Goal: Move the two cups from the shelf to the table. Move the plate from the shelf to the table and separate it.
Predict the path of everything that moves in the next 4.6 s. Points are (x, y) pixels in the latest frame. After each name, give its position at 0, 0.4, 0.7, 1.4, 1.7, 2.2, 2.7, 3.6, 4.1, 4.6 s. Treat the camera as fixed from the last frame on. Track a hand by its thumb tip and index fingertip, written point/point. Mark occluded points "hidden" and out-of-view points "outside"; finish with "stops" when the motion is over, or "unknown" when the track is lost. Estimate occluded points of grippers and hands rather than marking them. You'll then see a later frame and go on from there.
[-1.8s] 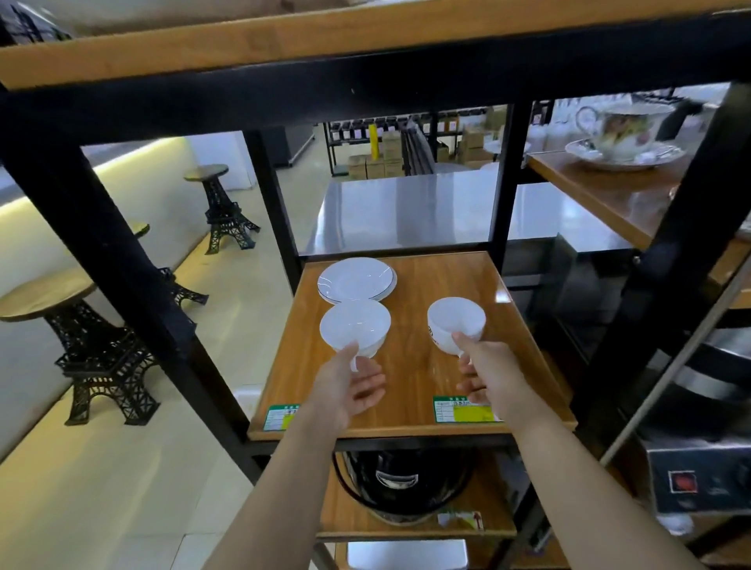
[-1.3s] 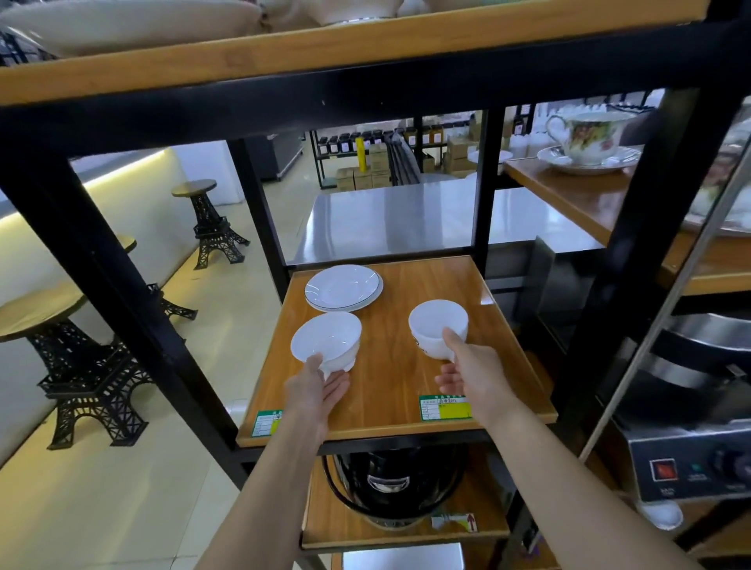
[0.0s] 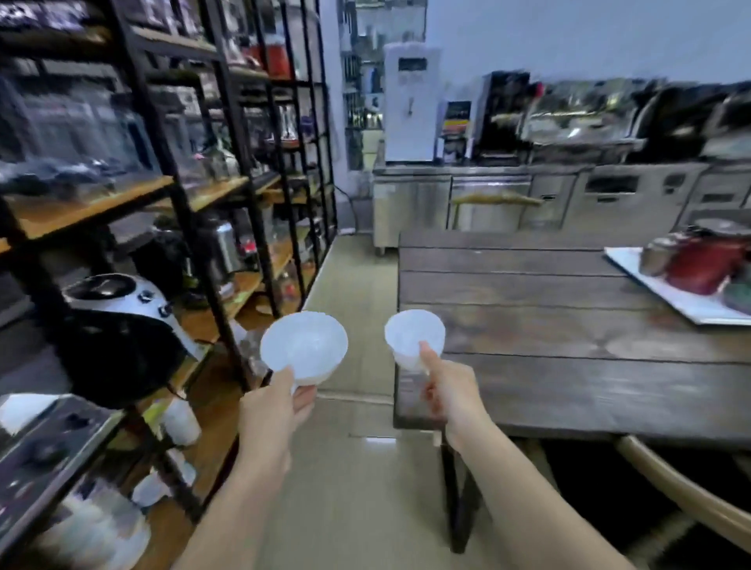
wide white cup: (304, 348) (447, 315) (467, 301) (492, 310) stops
small white cup: (414, 337) (547, 322) (558, 306) (560, 315) stops
left hand: (291, 366)/(290, 364) (440, 326)/(443, 333) (464, 305)/(460, 313) (488, 314)/(497, 326) (493, 316)/(501, 334) (475, 311)/(475, 324) (403, 332)/(375, 319) outside unknown
right hand: (418, 344)/(416, 373) (554, 323)/(548, 341) (562, 304)/(559, 320) (565, 319)/(562, 326) (566, 322)/(561, 335) (593, 306)/(598, 317) (453, 316)/(464, 287) outside unknown

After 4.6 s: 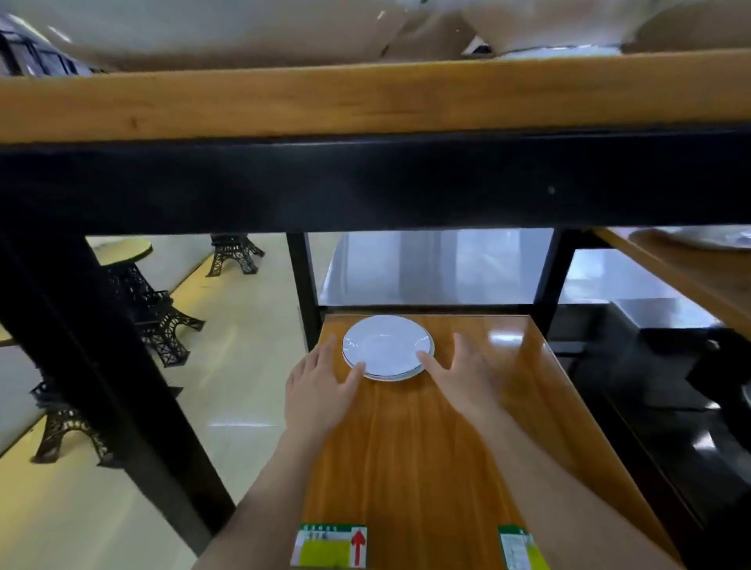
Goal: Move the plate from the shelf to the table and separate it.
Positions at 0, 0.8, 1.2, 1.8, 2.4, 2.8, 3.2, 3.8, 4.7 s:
dark-rimmed white saucer: (387, 344) (389, 353) (420, 408) outside hidden hidden hidden hidden hidden
plain white plate: (388, 350) (390, 357) (421, 413) hidden hidden hidden hidden hidden hidden
left hand: (358, 358)/(330, 332) (368, 354)/(349, 351) (396, 394)/(383, 389) outside unknown
right hand: (419, 349)/(457, 331) (407, 361)/(430, 344) (444, 395)/(474, 377) outside unknown

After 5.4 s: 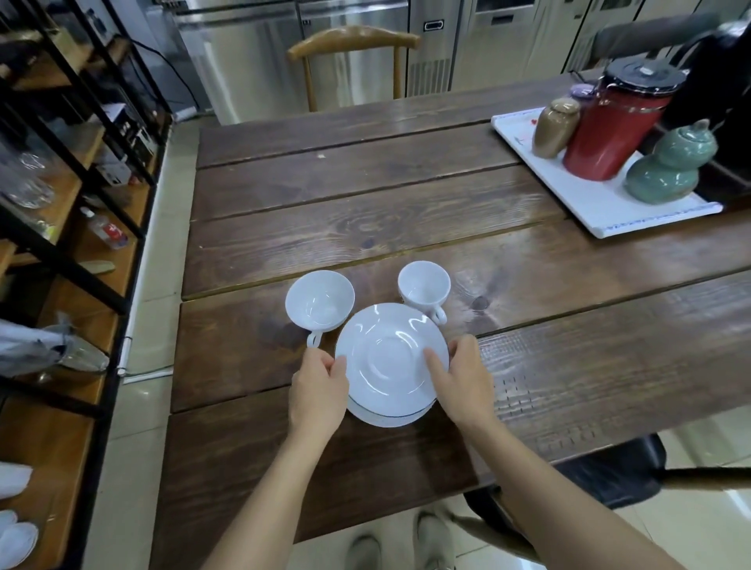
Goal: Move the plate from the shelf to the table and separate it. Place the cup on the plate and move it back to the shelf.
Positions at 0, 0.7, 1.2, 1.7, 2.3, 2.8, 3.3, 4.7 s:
small white cup: (424, 287) (424, 287) (424, 287) (424, 287) (423, 286) (483, 292) (519, 319) (518, 324)
dark-rimmed white saucer: (392, 358) (522, 329) (510, 337) stops
left hand: (338, 352)/(337, 367) (473, 331)/(473, 325) (477, 336)/(475, 343) (410, 304)/(384, 253) (428, 310)/(416, 267) (487, 320)/(469, 271) (525, 350)/(505, 296) (311, 301)/(307, 289)
right hand: (426, 346)/(444, 352) (554, 324)/(570, 329) (539, 331)/(559, 339) (483, 288)/(489, 268) (429, 304)/(423, 267) (493, 316)/(484, 275) (532, 338)/(523, 299) (322, 330)/(326, 274)

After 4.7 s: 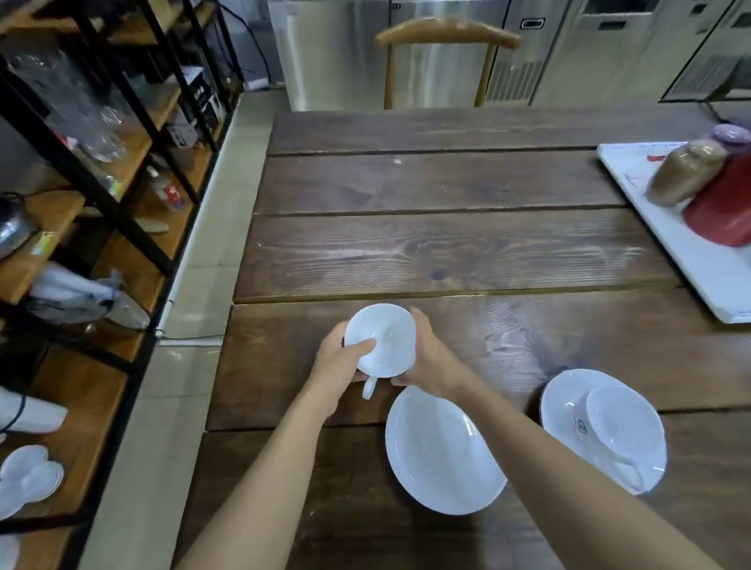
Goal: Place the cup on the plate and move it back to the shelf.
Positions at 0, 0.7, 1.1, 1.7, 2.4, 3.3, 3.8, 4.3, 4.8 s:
wide white cup: (380, 341) (443, 396) (453, 428) (450, 428) (425, 440) hidden hidden hidden hidden
plain white plate: (447, 447) (447, 447) (447, 447) (447, 447) (429, 470) hidden hidden hidden hidden
left hand: (372, 339)/(368, 321) (425, 361)/(412, 375) (432, 397)/(422, 404) (418, 395)/(374, 384) (403, 451)/(375, 427) unknown
right hand: (380, 376)/(393, 309) (450, 445)/(455, 358) (466, 480)/(463, 393) (498, 404)/(494, 413) (459, 419)/(469, 410) unknown

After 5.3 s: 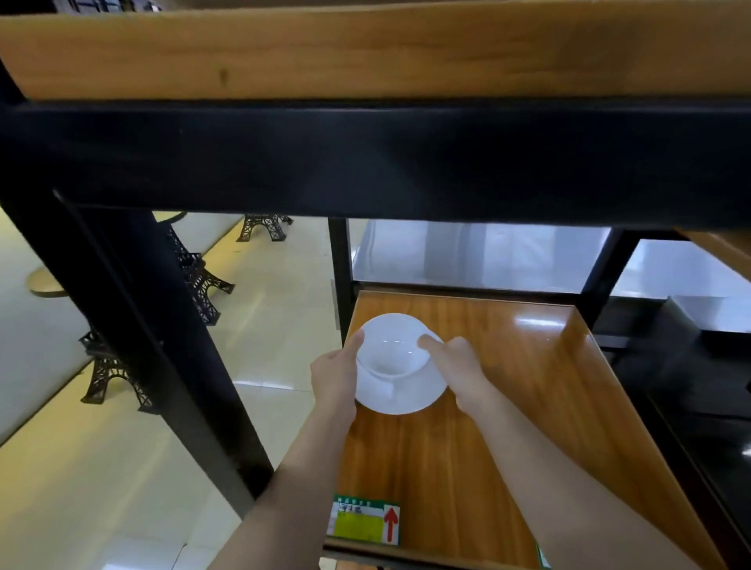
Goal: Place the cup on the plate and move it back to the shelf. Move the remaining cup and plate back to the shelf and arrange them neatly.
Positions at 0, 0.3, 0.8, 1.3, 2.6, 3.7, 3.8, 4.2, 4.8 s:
left hand: (364, 329)/(350, 363) (360, 326)/(345, 363) (360, 324)/(349, 358) (392, 336)/(349, 314) unknown
right hand: (418, 336)/(431, 342) (416, 337)/(425, 348) (413, 339)/(424, 347) (440, 357)/(484, 318) unknown

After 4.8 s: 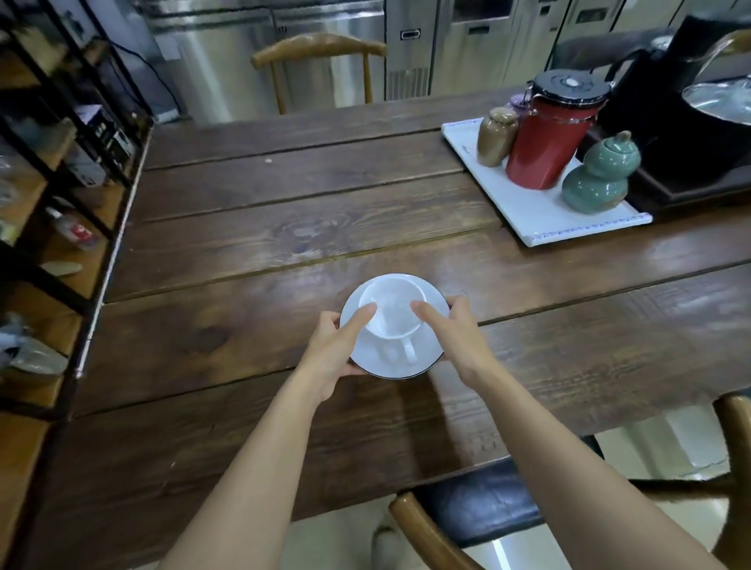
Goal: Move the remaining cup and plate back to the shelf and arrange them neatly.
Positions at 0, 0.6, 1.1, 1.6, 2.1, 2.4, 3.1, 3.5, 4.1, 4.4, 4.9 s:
small white cup: (392, 309) outside hidden hidden hidden hidden hidden hidden hidden hidden hidden
dark-rimmed white saucer: (395, 328) outside hidden hidden hidden hidden hidden hidden hidden hidden hidden
left hand: (374, 303)/(355, 317) outside unknown
right hand: (412, 301)/(430, 300) outside/(25, 479) unknown

